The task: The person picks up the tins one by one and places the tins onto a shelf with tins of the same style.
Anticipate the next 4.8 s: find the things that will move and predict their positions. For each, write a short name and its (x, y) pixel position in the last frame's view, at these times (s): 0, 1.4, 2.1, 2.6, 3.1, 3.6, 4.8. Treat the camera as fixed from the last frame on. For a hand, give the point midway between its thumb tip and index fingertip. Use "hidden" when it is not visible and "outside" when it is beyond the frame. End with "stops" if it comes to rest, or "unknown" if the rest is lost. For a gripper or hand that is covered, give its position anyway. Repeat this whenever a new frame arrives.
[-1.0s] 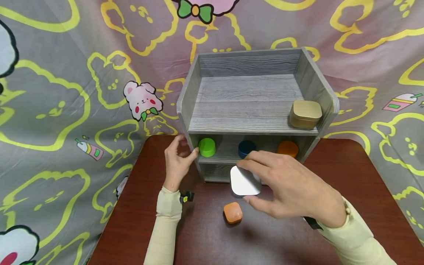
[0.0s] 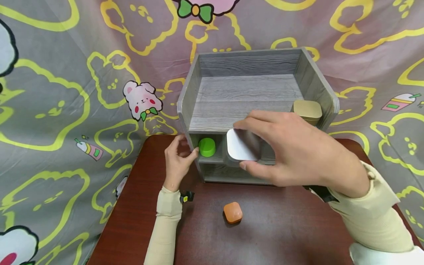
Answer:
silver square tin: (243, 146) (252, 108) stops
right hand: (238, 148) (251, 106) (254, 105) (253, 106) (255, 96) (245, 112) (244, 167)

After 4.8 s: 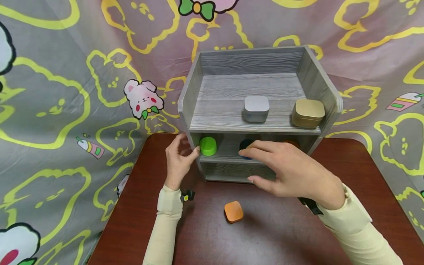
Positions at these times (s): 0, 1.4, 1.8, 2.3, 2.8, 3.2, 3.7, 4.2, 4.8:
right hand: (245, 167) (233, 202) (233, 204) (233, 207) (234, 214) stops

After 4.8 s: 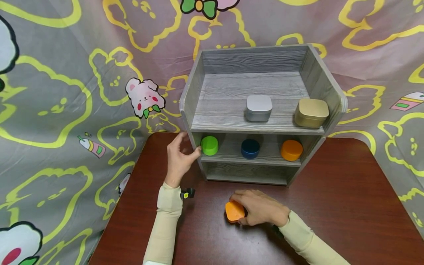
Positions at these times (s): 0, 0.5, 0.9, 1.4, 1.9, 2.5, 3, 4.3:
orange square tin: (235, 211) (233, 211) (234, 212) (232, 213) (231, 210) (228, 203) (223, 190) (210, 132)
right hand: (235, 214) (233, 214) (234, 215) (232, 216) (231, 214) (227, 206) (224, 193) (210, 134)

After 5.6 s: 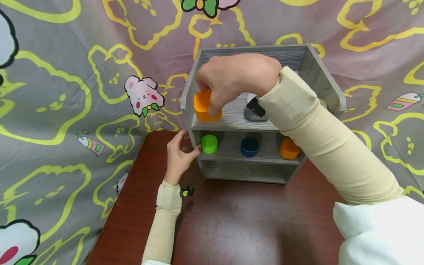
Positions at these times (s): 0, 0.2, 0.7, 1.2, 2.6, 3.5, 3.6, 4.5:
right hand: (209, 103) (210, 101) (212, 99) (210, 99) (205, 104) (206, 106) (205, 106) (200, 85)

